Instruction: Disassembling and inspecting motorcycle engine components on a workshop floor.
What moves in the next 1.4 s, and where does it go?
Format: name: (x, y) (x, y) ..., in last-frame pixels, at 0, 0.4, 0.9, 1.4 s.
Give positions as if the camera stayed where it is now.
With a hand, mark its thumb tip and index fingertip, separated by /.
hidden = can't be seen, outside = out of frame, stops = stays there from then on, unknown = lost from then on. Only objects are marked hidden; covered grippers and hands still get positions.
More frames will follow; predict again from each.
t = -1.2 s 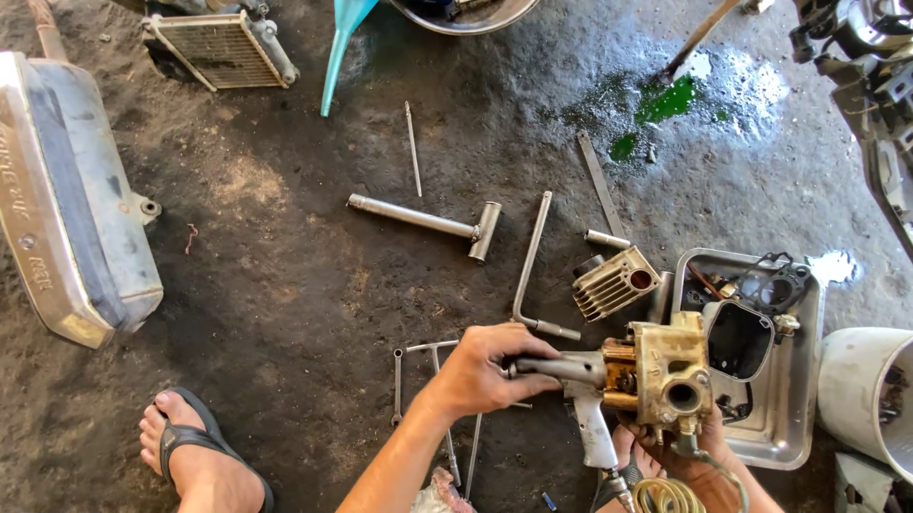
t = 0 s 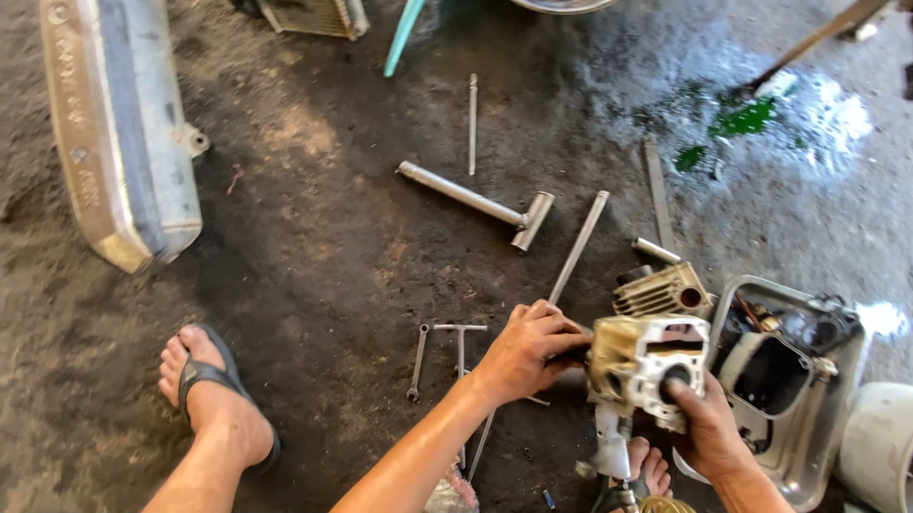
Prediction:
metal engine cylinder head: (648, 365) (574, 326) (575, 329) (576, 334)
left hand: (574, 372)/(589, 342) (530, 343)/(539, 317) (566, 351)/(549, 310) (569, 353)/(552, 313)
right hand: (676, 383)/(661, 356) (576, 340)/(599, 305) (578, 346)/(619, 311) (576, 340)/(620, 304)

